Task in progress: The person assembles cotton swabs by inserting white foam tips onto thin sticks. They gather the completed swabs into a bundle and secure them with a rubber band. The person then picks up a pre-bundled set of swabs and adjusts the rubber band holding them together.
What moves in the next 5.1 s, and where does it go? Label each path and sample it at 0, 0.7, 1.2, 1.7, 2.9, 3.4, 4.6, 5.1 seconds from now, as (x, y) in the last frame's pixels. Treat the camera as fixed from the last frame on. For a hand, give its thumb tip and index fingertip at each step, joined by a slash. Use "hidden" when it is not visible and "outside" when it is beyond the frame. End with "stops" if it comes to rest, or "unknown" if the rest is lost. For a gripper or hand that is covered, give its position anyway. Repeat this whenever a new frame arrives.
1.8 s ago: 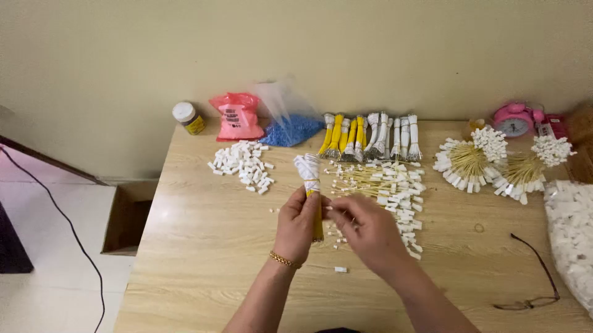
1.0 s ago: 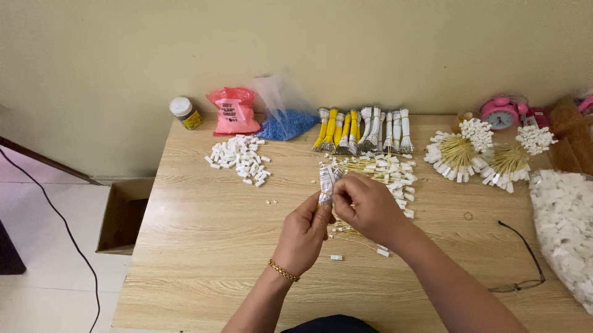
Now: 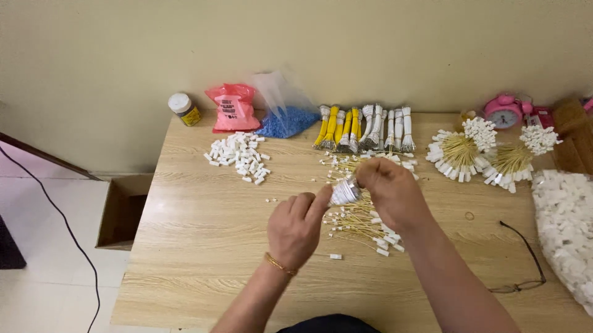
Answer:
bundle of yellow wires with metal tips: (326, 202) (312, 189) (331, 207) (308, 207) (328, 214) (299, 203) (323, 194) (310, 201)
white paper wrapper: (343, 192) (315, 172) (339, 200) (305, 195) (339, 205) (299, 252) hidden hidden
thin rubber band: (351, 183) (319, 185) (358, 166) (403, 198) (444, 202) stops
left hand: (325, 202)/(329, 188) (310, 189)/(317, 181) (333, 212)/(336, 203) (298, 202)/(303, 218) (324, 227)/(324, 202) (289, 197)/(303, 187) (321, 205)/(317, 185) (309, 197)/(318, 199)
right hand: (360, 169)/(357, 176) (325, 187)/(323, 188) (360, 160)/(358, 161) (403, 196)/(401, 197) (340, 192)/(341, 197) (303, 231)/(298, 231) (331, 183)/(333, 190) (323, 190)/(327, 187)

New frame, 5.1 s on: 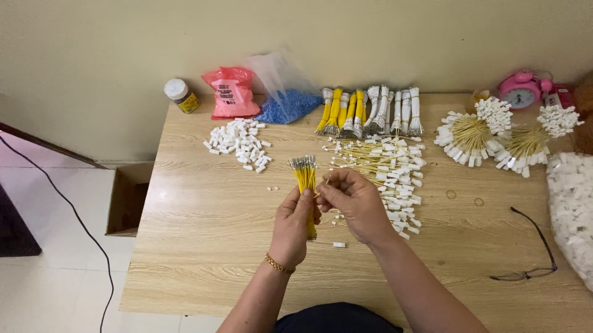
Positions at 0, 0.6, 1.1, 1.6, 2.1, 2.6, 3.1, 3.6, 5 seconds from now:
bundle of yellow wires with metal tips: (307, 196) (300, 212) (408, 218) (437, 221) (465, 223) stops
white rectangular connector sleeve: (339, 244) (339, 244) (339, 244) (339, 244) (330, 190) (322, 187) (324, 194) (332, 201) (339, 206)
single yellow wire: (323, 184) hidden hidden hidden (372, 208) (347, 197) (341, 199) stops
left hand: (306, 191)/(317, 192) (299, 201)/(311, 212) (334, 230)/(334, 215) (333, 249)/(330, 239) (329, 193)/(331, 177) (317, 188)/(318, 179) (315, 190)/(320, 187) (323, 194)/(326, 201) (340, 198)/(330, 179)
right hand: (320, 185)/(324, 182) (409, 135)/(414, 140) (408, 207)/(415, 220) (455, 194)/(453, 195) (366, 208)/(369, 203) (350, 202)/(350, 196) (346, 201)/(346, 202) (343, 200)/(343, 202) (340, 187)/(338, 195)

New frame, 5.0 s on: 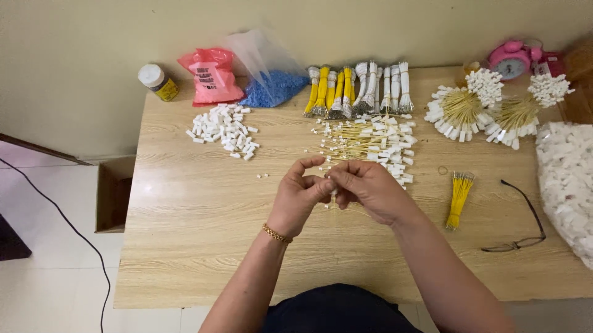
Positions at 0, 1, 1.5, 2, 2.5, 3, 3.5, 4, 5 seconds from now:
single yellow wire: (331, 183) (349, 180) (330, 202) (330, 187) (330, 180) (330, 189) (329, 192) (329, 189) (330, 182)
tiny white connector tip: (266, 175) (266, 175) (266, 175) (267, 176) (289, 181) (323, 189) (324, 192) (325, 189) (315, 191)
left hand: (333, 182)/(322, 162) (311, 194)/(314, 194) (325, 207)/(326, 208) (267, 181)/(266, 172) (286, 176)/(282, 173) (323, 193)/(324, 188) (320, 193)/(323, 190) (321, 191)/(323, 189) (311, 191)/(319, 181)
right hand: (332, 171)/(331, 179) (377, 168)/(378, 169) (334, 205)/(330, 206) (334, 191)/(335, 189) (333, 182)/(333, 182) (335, 195)/(334, 192) (334, 201)/(334, 200) (335, 197)/(335, 197) (338, 192)/(340, 190)

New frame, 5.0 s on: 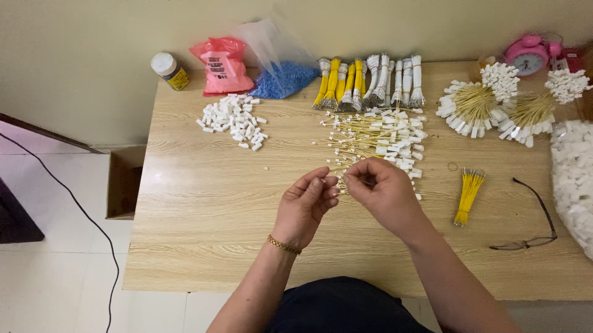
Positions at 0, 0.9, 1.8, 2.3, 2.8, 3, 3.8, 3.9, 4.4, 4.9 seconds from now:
single yellow wire: (339, 171) (347, 189) (350, 190) (335, 194) (354, 190) (355, 191) (342, 184) (341, 184) (338, 187) (351, 202)
tiny white connector tip: (323, 180) (328, 181) (335, 182) (331, 177) (335, 182) (335, 182) (338, 177) (338, 177) hidden hidden
left hand: (319, 180)/(327, 171) (320, 180)/(330, 176) (324, 181)/(333, 182) (323, 177)/(330, 177) (325, 178)/(329, 176) (326, 180)/(331, 177) (329, 180)/(332, 176) (330, 181)/(333, 178) (331, 185)/(333, 183) (341, 206)/(339, 205)
right hand: (346, 181)/(349, 179) (343, 181)/(344, 187) (348, 183)/(346, 189) (340, 181)/(337, 177) (343, 185)/(347, 187) (346, 182)/(348, 187) (346, 180)/(347, 185) (346, 177)/(347, 183) (341, 186)/(343, 187) (363, 213)/(361, 188)

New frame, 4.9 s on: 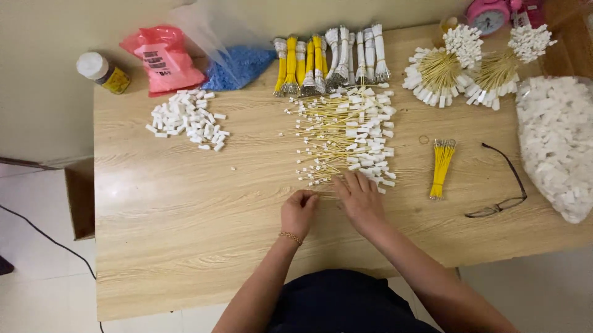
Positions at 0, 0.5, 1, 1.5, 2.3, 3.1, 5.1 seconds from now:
large bunch of white-tipped yellow wires: (345, 176) (340, 169) (344, 183) (347, 166) (324, 191) (323, 189) (330, 176)
left hand: (318, 198)/(315, 196) (297, 208)/(296, 201) (303, 214)/(304, 206) (329, 210)/(302, 180) (330, 208)/(306, 171) (267, 180)/(254, 167) (159, 61)/(154, 51)
right hand: (340, 203)/(334, 179) (335, 180)/(340, 168) (336, 189)/(340, 179) (339, 163)/(343, 159) (306, 191)/(308, 183) (311, 183)/(316, 180) (317, 176)/(318, 166)

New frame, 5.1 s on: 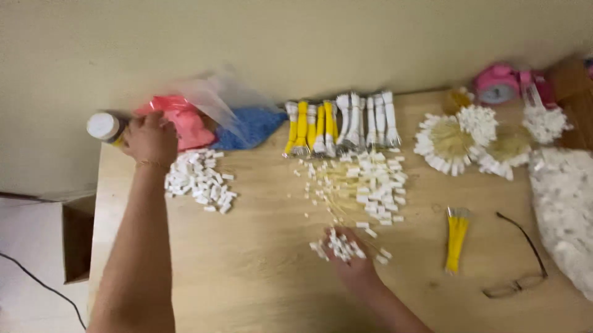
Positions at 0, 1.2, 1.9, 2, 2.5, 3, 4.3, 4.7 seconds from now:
large bunch of white-tipped yellow wires: (340, 247) outside outside (300, 328) (292, 314) (295, 315) (270, 251) (252, 248)
small bunch of white-tipped yellow wires: hidden hidden (359, 234) (356, 228) (343, 220) (344, 226) (343, 249) (351, 248)
left hand: (168, 123)/(163, 112) (346, 322)/(356, 325) (321, 307)/(328, 312) (302, 290)/(309, 294) (293, 279)/(299, 282) (299, 281)/(305, 285) (281, 220)/(279, 225) (256, 217)/(260, 218)
right hand: (326, 246)/(327, 233) (347, 299)/(323, 256) (321, 257)/(318, 231) (335, 243)/(342, 207) (334, 230)/(340, 209) (336, 232)/(339, 216) (338, 255)/(344, 247) (347, 263)/(346, 250)

